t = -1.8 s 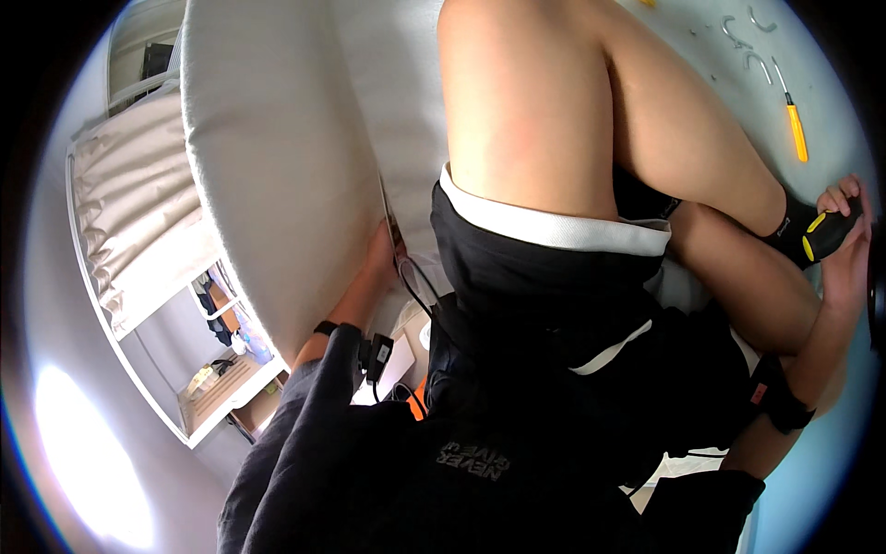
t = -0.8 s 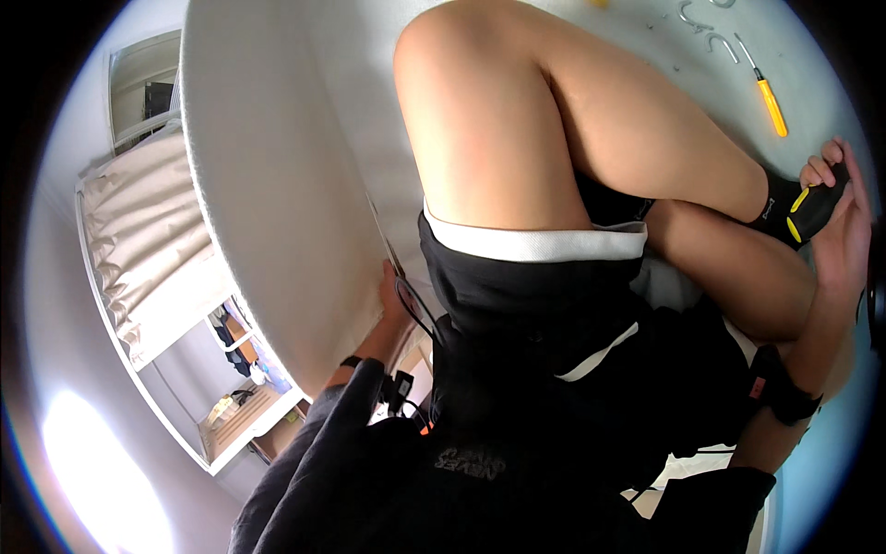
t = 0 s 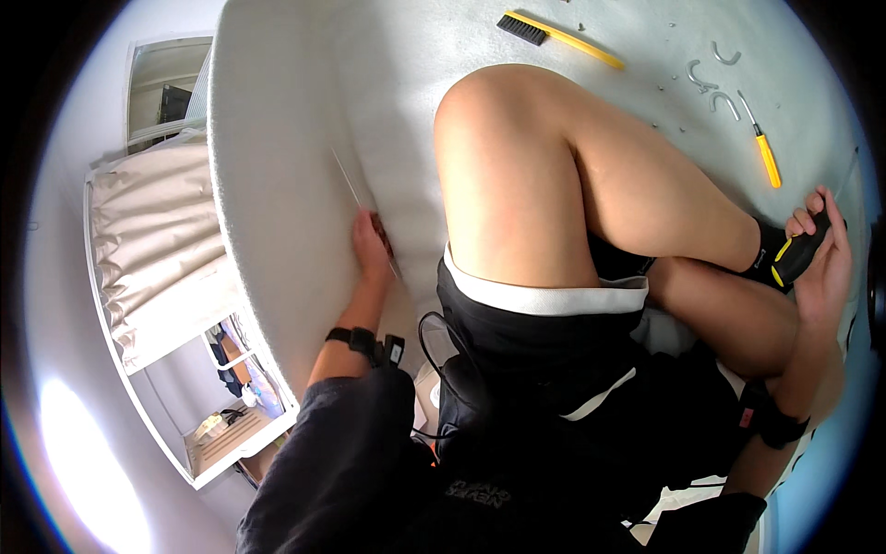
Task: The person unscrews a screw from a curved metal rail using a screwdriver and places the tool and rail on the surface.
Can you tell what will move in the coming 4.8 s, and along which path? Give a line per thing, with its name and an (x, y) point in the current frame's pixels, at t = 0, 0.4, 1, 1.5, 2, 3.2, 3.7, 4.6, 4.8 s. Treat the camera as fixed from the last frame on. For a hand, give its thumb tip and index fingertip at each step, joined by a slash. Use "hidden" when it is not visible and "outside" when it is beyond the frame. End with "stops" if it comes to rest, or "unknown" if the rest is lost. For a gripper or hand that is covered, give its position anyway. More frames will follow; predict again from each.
flat metal rail with holes: (370, 219) (346, 164) (335, 122) (345, 128) (344, 139) (337, 82) (324, 75) (382, 60) (417, 23)
large black and yellow screwdriver: (808, 241) (806, 238) (804, 237) (801, 243) (801, 234) (807, 263) (807, 249) (813, 233) (811, 236)
left hand: (362, 211)/(383, 218) (348, 150)/(352, 164) (334, 108)/(348, 125) (339, 109)/(347, 114) (336, 118)/(355, 123) (337, 69)/(339, 73) (329, 75)/(326, 83) (379, 46)/(383, 54) (417, 10)/(423, 18)
right hand: (825, 198)/(816, 190) (822, 197)/(813, 188) (820, 195)/(810, 186) (821, 199)/(809, 188) (816, 195)/(805, 184) (830, 221)/(822, 211) (826, 207)/(818, 197) (832, 198)/(825, 196) (831, 199)/(822, 194)

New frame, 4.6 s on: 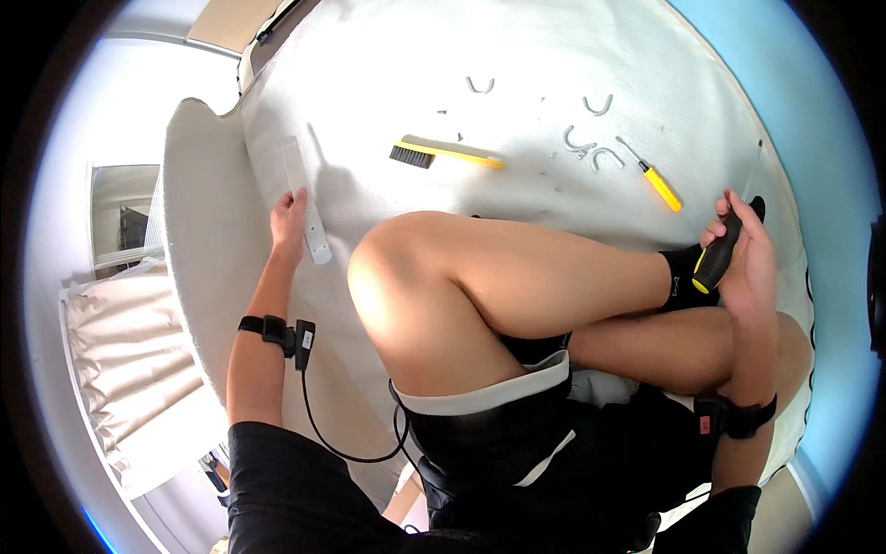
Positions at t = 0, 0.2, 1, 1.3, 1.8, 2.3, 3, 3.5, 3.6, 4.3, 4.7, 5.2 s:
flat metal rail with holes: (306, 201) (326, 165) (363, 164) (366, 166) (364, 161) (317, 173) outside (588, 4) outside outside outside (642, 37)
large black and yellow screwdriver: (724, 238) (722, 243) (692, 241) (694, 245) (696, 246) (712, 242) (853, 176) (709, 99) (688, 104) (673, 128) (703, 113) (771, 107)
left hand: (300, 189)/(306, 194) (323, 153)/(331, 156) (382, 217)/(361, 187) (382, 213)/(364, 186) (372, 204)/(363, 186) (304, 206)/(302, 207) outside/(577, 13) (555, 31)/(603, 55) (557, 23)/(606, 49) (548, 12)/(604, 40) (572, 18)/(550, 26) (600, 49)/(589, 73)
right hand: (735, 194)/(728, 195) (733, 197)/(723, 195) (698, 202)/(685, 196) (702, 203)/(687, 197) (702, 198)/(691, 195) (714, 202)/(700, 199) unknown

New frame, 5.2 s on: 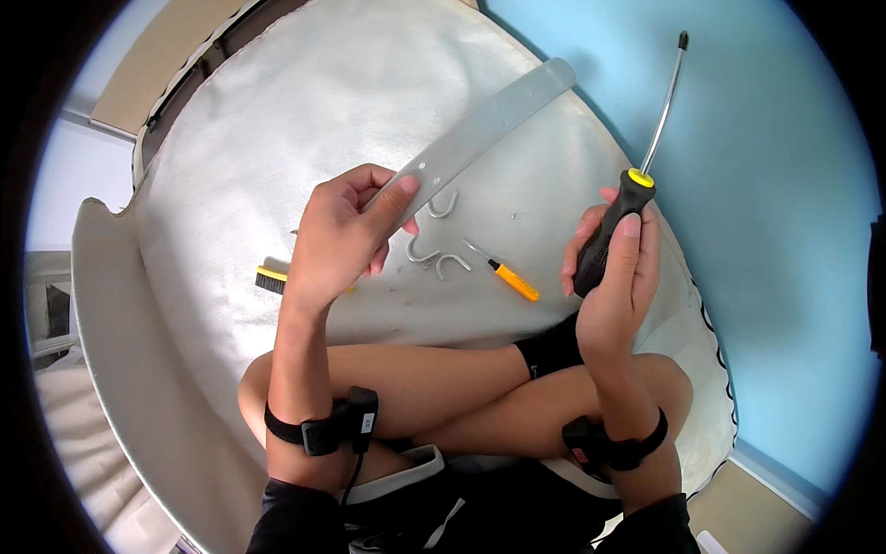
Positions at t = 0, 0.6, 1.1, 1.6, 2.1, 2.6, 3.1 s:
flat metal rail with holes: (468, 140) (538, 148) (602, 203) (533, 93) (558, 177) (542, 217) (568, 192)
large black and yellow screwdriver: (627, 204) (648, 220) (647, 231) (528, 227) (506, 261) stops
left hand: (412, 176)/(407, 200) (448, 234)/(464, 210) (509, 283)/(514, 285) (456, 199)/(472, 215) (474, 216)/(475, 241) (485, 244)/(480, 221) (350, 169)/(363, 185)
right hand: (626, 209)/(592, 201) (643, 196)/(620, 197) (623, 201)/(617, 218) (512, 246)/(510, 230) (537, 225)/(531, 205) (617, 205)/(585, 190) (687, 209)/(753, 175)

